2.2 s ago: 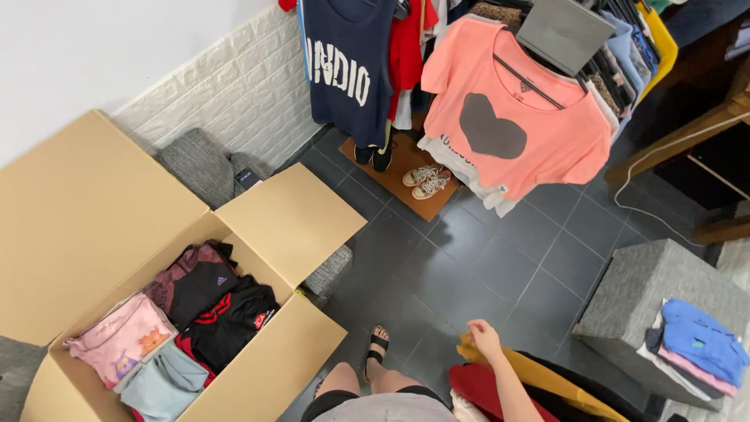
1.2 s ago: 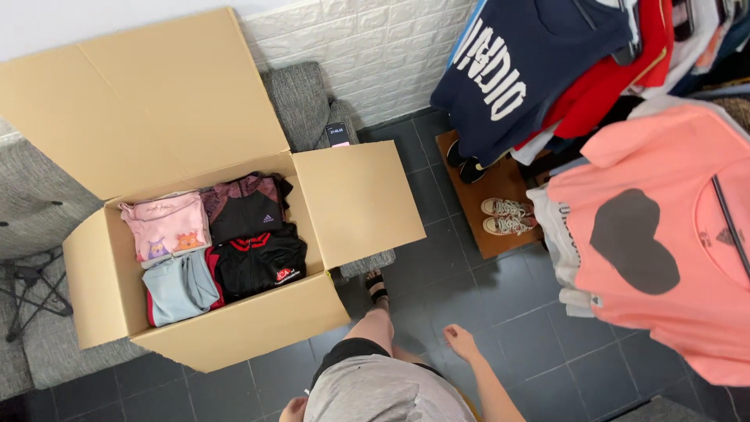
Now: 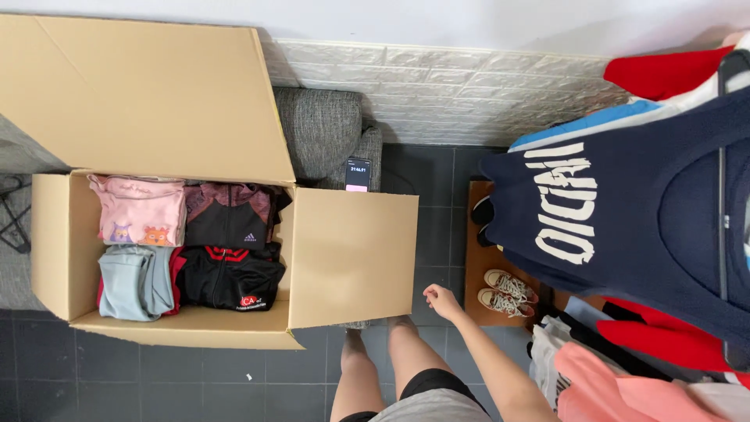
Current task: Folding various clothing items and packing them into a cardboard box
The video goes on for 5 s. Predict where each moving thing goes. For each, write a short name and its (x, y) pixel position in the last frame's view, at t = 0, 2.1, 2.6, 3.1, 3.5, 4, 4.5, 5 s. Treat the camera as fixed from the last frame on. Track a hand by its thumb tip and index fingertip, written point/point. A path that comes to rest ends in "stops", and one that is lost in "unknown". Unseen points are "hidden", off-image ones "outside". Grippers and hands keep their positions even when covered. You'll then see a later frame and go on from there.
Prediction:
right hand: (427, 295)/(423, 295) (226, 387)/(230, 385) (63, 379)/(66, 382) outside outside outside outside outside

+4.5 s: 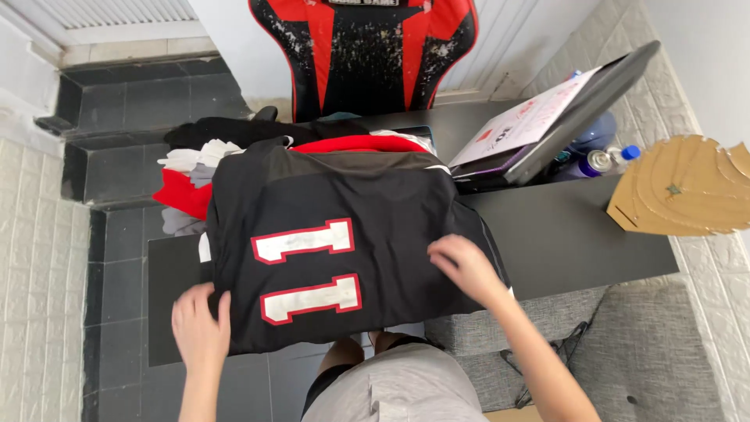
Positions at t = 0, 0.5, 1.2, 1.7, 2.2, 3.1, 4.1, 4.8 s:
black number 11 jersey: (346, 252) (348, 257) (321, 250) (322, 250) (327, 253) (326, 249) (328, 275) (332, 257)
left hand: (231, 295)/(213, 288) (239, 188)/(229, 193) (160, 167)/(162, 161) (206, 212)/(186, 191) (234, 289)/(218, 260) (261, 371)/(247, 364) outside (156, 289)/(154, 297)
right hand: (429, 258)/(427, 254) (413, 178)/(420, 151) (429, 170)/(437, 153) (417, 175)/(421, 157) (438, 257)/(457, 238) (472, 327)/(476, 327) (499, 347)/(494, 340) (498, 272)/(492, 263)

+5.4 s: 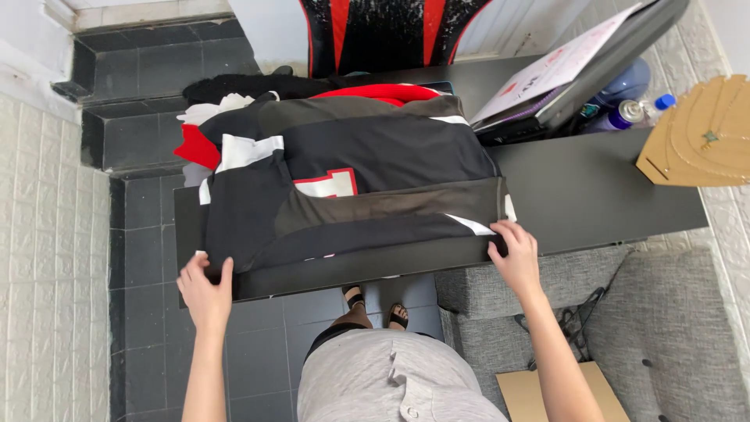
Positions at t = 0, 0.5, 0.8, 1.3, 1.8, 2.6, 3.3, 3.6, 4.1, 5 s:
black number 11 jersey: (352, 193) (348, 187) (350, 201) (339, 197) (332, 194) (337, 198) (345, 204) (352, 191) (354, 204) (349, 213)
left hand: (230, 260)/(206, 255) (212, 273)/(201, 272) (213, 293)/(205, 294) (211, 291)/(202, 293) (207, 290)/(201, 295) (224, 293)/(230, 278) (243, 300)/(237, 288) (305, 191)/(300, 164) (314, 152)/(306, 133) (202, 181)/(203, 161)
right hand: (491, 243)/(491, 225) (510, 237)/(503, 230) (517, 257)/(508, 245) (276, 180)/(261, 173) (246, 166)/(239, 162) (378, 257)/(361, 248) (452, 263)/(451, 255) (436, 173)/(431, 160) (420, 139)/(420, 130) (483, 151)/(478, 138)

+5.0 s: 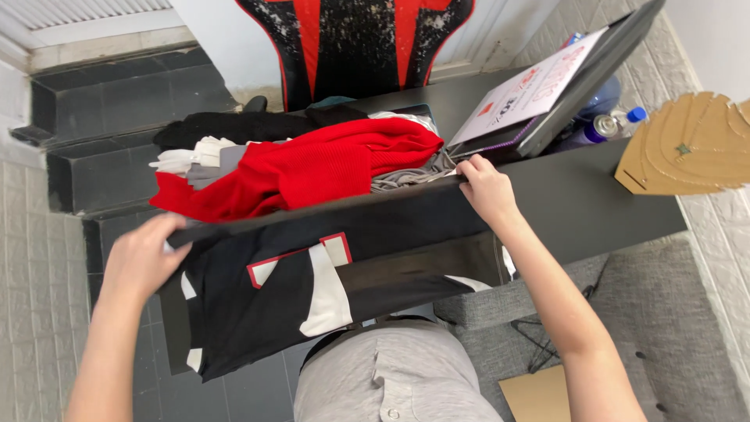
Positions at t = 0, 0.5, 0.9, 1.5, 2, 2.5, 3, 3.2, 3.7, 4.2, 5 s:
black number 11 jersey: (340, 264) (334, 269) (338, 267) (345, 271) (344, 278) (334, 285) (339, 279) (347, 272) (350, 268) (352, 271) (370, 263)
left hand: (183, 248)/(182, 228) (212, 337)/(226, 314) (242, 348)/(238, 322) (240, 367)/(248, 340) (267, 365)/(258, 345) (204, 421)/(216, 394) (265, 290)/(256, 288) (289, 257)/(285, 253) (317, 229)/(313, 230) (325, 281)/(310, 248) (374, 267)/(355, 232)
right hand: (467, 185)/(462, 174) (473, 240)/(464, 219) (490, 236)/(477, 230) (488, 250)/(482, 235) (282, 376)/(262, 339) (281, 358)/(269, 361) (267, 326)/(270, 294) (312, 281)/(311, 274) (319, 290)/(335, 253) (448, 242)/(463, 232) (475, 214)/(486, 201)

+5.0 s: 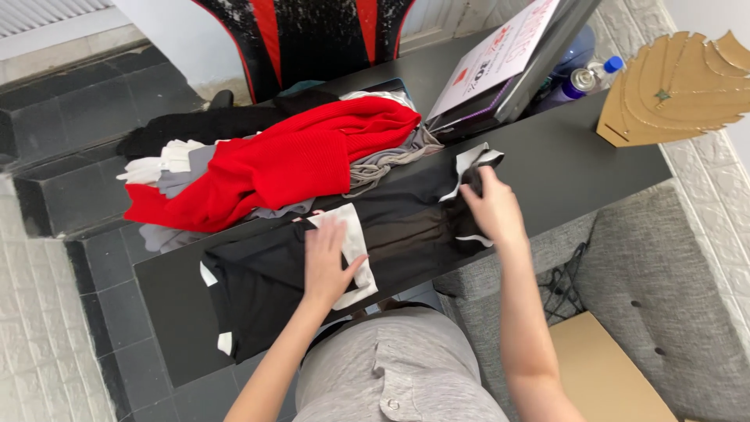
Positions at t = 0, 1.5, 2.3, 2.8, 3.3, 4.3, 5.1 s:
black number 11 jersey: (363, 252) (282, 289) (357, 254) (382, 243) (440, 225) (563, 166) (561, 166)
left hand: (368, 255)/(345, 222) (260, 343)/(232, 356) (374, 308)/(369, 292) (370, 245)/(365, 215) (405, 281)/(406, 257) (349, 266)/(343, 242) (352, 260)/(346, 237)
right hand: (464, 189)/(474, 174) (249, 261)/(239, 237) (367, 191)/(352, 183) (412, 234)/(401, 215) (462, 241)/(451, 226) (513, 217)/(510, 187) (411, 156)/(399, 131)

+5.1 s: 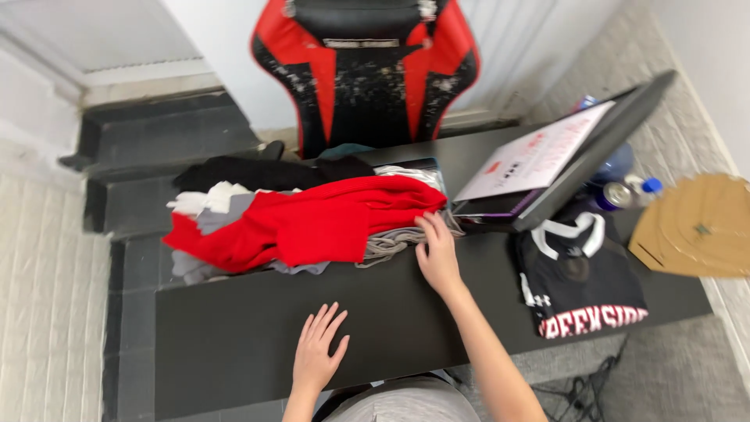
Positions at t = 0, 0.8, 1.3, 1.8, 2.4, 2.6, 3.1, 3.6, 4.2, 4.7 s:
red knit sweater: (316, 223) (306, 238) (309, 323) (334, 311) (346, 384) (345, 370) (359, 409) (418, 419) (465, 385) (329, 292)
left hand: (346, 336)/(346, 312) (288, 304)/(276, 288) (362, 300)/(371, 276) (364, 312)/(362, 277) (283, 249)/(303, 215) (290, 229)/(295, 214) (265, 167)/(291, 142) (363, 138)/(351, 133) (340, 45)/(372, 43) (210, 166)/(218, 168)
right hand: (425, 244)/(416, 220) (408, 214)/(390, 225) (360, 315)/(303, 281) (361, 388)/(371, 360) outside outside outside outside outside outside

